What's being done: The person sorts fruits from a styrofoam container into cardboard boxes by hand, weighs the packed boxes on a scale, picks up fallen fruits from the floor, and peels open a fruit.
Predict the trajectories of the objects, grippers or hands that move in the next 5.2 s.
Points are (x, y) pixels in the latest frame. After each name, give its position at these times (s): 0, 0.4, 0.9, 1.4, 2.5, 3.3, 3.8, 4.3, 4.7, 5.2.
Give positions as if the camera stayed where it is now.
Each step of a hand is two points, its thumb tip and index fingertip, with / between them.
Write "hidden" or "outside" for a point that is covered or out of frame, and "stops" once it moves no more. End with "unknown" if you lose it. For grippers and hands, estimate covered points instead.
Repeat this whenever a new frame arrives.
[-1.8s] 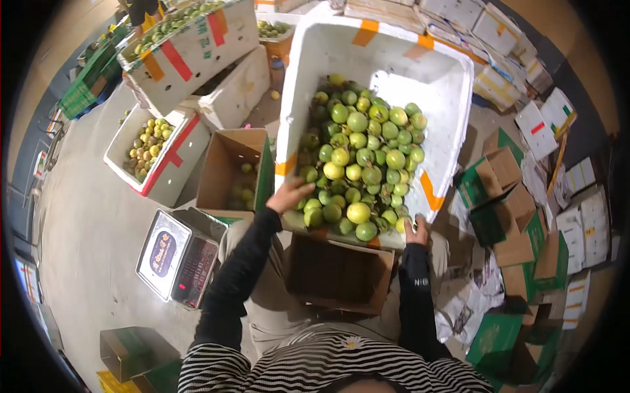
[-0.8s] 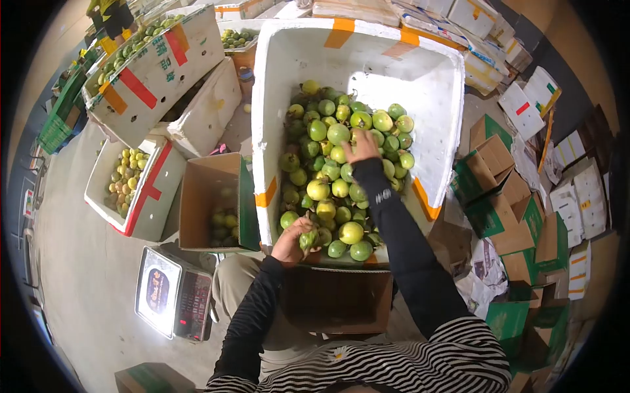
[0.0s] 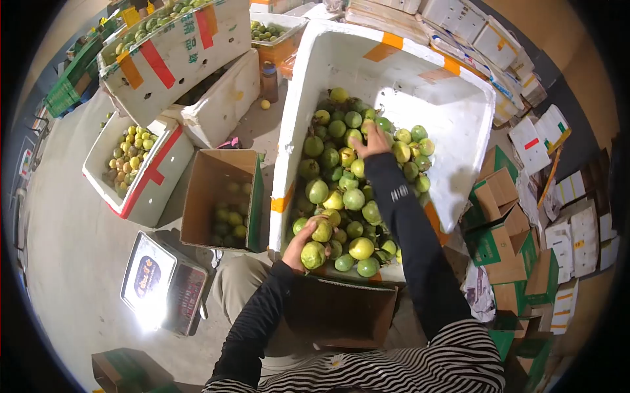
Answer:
handful of wrinkled green passion fruits: (317, 243) (311, 237) (321, 248) (314, 229) (290, 270) hidden hidden hidden hidden hidden
left hand: (312, 222)/(327, 218) (303, 215)/(322, 216) (305, 220)/(341, 227) (286, 211)/(324, 206) (266, 249)/(294, 244) (302, 179)/(281, 149) (291, 176)/(279, 150) stops
right hand: (351, 142)/(366, 124) (358, 158)/(369, 139) (365, 247)/(369, 224) (371, 165)/(373, 154) (292, 275)/(311, 236) (355, 190)/(361, 171) (332, 139)/(339, 129) (407, 142)/(416, 128) (367, 135)/(376, 131) (344, 181)/(343, 167)

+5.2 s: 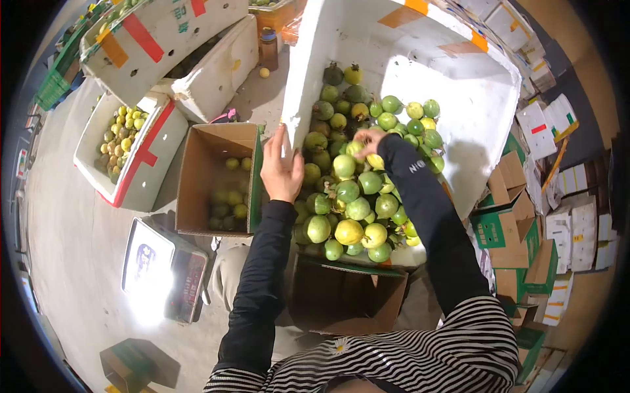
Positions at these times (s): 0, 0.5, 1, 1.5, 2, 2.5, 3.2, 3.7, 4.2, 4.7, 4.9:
handful of yellow and green passion fruits: hidden (340, 132) (342, 135) (365, 229) (398, 316) (294, 287) hidden hidden hidden hidden hidden
left hand: (295, 152)/(283, 127) (295, 153)/(280, 126) (295, 151)/(282, 126) (314, 196)/(304, 171) (127, 185)/(158, 159) (243, 277)/(282, 267) unknown
right hand: (355, 157)/(353, 142) (321, 118)/(329, 122) (321, 125)/(327, 123) (361, 250)/(354, 207) (422, 311)/(393, 283) (359, 339)/(374, 311) (373, 329)/(378, 314) (383, 321)/(403, 305) (400, 314)/(410, 291) (416, 229)/(413, 226) (413, 220)/(408, 220)

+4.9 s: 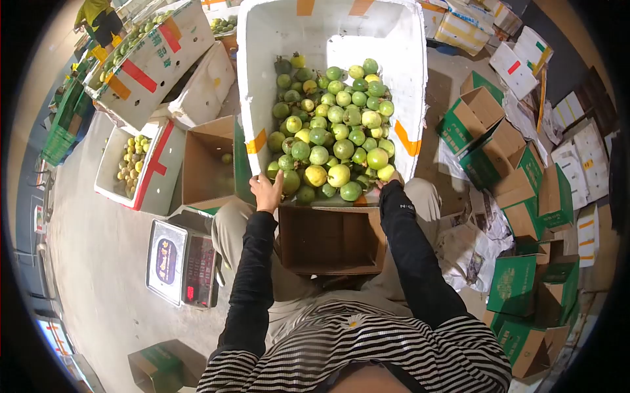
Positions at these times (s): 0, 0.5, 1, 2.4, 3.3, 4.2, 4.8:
scoop of green passion fruits: (327, 177) (329, 175) (327, 178) (327, 218) hidden hidden hidden
scoop of green passion fruits: hidden hidden hidden hidden (331, 183) (329, 181) (336, 213)
left hand: (282, 173)/(262, 173) (283, 173)/(265, 174) (276, 160)/(277, 160) (325, 234)/(322, 228) (290, 172)/(283, 160) (302, 150)/(317, 157) (310, 213)/(324, 199)
right hand: (384, 163)/(382, 167) (386, 158)/(376, 159) (385, 157)/(376, 157) (344, 219)/(343, 207) (370, 167)/(383, 167) (361, 155)/(350, 159) (344, 220)/(335, 196)

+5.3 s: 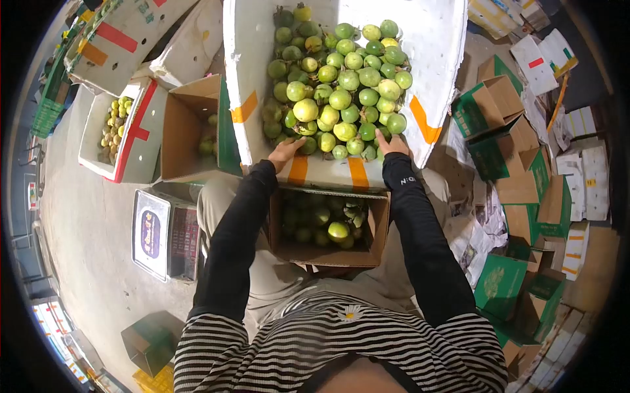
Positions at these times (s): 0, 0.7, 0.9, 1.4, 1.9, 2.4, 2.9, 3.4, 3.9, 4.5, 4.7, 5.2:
green and brown cardboard box: (329, 227) (329, 227) (329, 227) (329, 227) (329, 227) (329, 227) (329, 227) (329, 227) (327, 225) (120, 246) (125, 243) (118, 248)
green passion fruit: hidden (345, 147) (544, 188) hidden hidden hidden hidden hidden hidden hidden hidden hidden
scoop of green passion fruits: hidden hidden hidden hidden (342, 138) (338, 135) (335, 138) (340, 170) hidden hidden hidden hidden
left hand: (305, 148)/(300, 139) (312, 168)/(304, 138) (313, 168)/(305, 140) (318, 159)/(301, 141) (314, 124)/(300, 129) (319, 118)/(317, 118) (317, 118)/(320, 120) (307, 137)/(331, 133) (276, 236)/(263, 227) (102, 289)/(104, 289) (118, 280)/(119, 283) (128, 317)/(135, 317)
right hand: (377, 131)/(393, 135) (340, 145)/(344, 136) (552, 227)/(564, 172) (382, 70)/(389, 63) (379, 132)/(387, 137) (371, 130)/(369, 134) (366, 127)/(363, 127) (385, 148)/(360, 140) (376, 235)/(379, 229) (128, 227)/(135, 217) (108, 225)/(100, 213) (305, 159)/(304, 129)

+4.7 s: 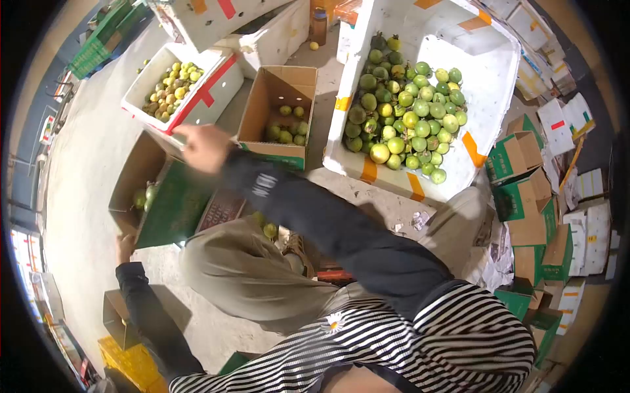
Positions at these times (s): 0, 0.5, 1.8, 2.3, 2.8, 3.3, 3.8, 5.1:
green and brown cardboard box: (165, 192) (153, 194) (144, 199) hidden hidden hidden hidden hidden
green and brown cardboard box: hidden hidden hidden (558, 323) (561, 336) (558, 308) (411, 220) (377, 224)
left hand: (129, 233)/(129, 237) (135, 273)/(142, 276) (111, 215)/(115, 213) (185, 197)/(181, 182) (267, 161)/(261, 138) (304, 108)/(300, 76) (363, 198)/(349, 157) (347, 119)/(332, 96)
right hand: (187, 147)/(180, 132) (376, 163)/(377, 138) (416, 150)/(421, 142) (392, 164)/(396, 154) (547, 315)/(550, 329) (559, 350)/(565, 344) (440, 282)/(441, 276) (484, 158)/(511, 149)

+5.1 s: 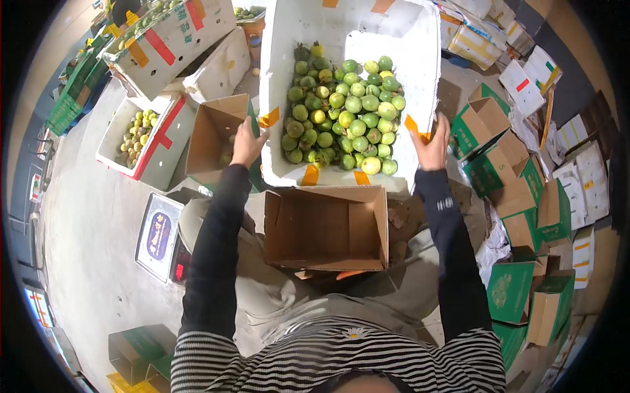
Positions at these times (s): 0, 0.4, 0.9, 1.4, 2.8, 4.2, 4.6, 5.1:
white styrofoam container with orange tape: (349, 93) (346, 86) (333, 85) stops
green and brown cardboard box: (326, 228) (326, 228) (338, 220) (339, 225) (339, 225) hidden hidden hidden
handful of green passion fruits: hidden hidden hidden hidden (358, 125) (247, 238) (222, 258) (225, 255)
left hand: (267, 134)/(251, 117) (272, 152)/(260, 137) (288, 211)/(274, 200) (283, 149)/(265, 123) (302, 164)/(298, 159) (197, 238)/(219, 222) (173, 260)/(195, 238) (169, 264)/(194, 242)
right hand: (414, 133)/(443, 113) (416, 132)/(433, 124) (391, 192)/(402, 181) (380, 110)/(388, 97) (363, 112)/(351, 117) (268, 253)/(252, 224) (245, 267)/(224, 237) (254, 257)/(230, 232)

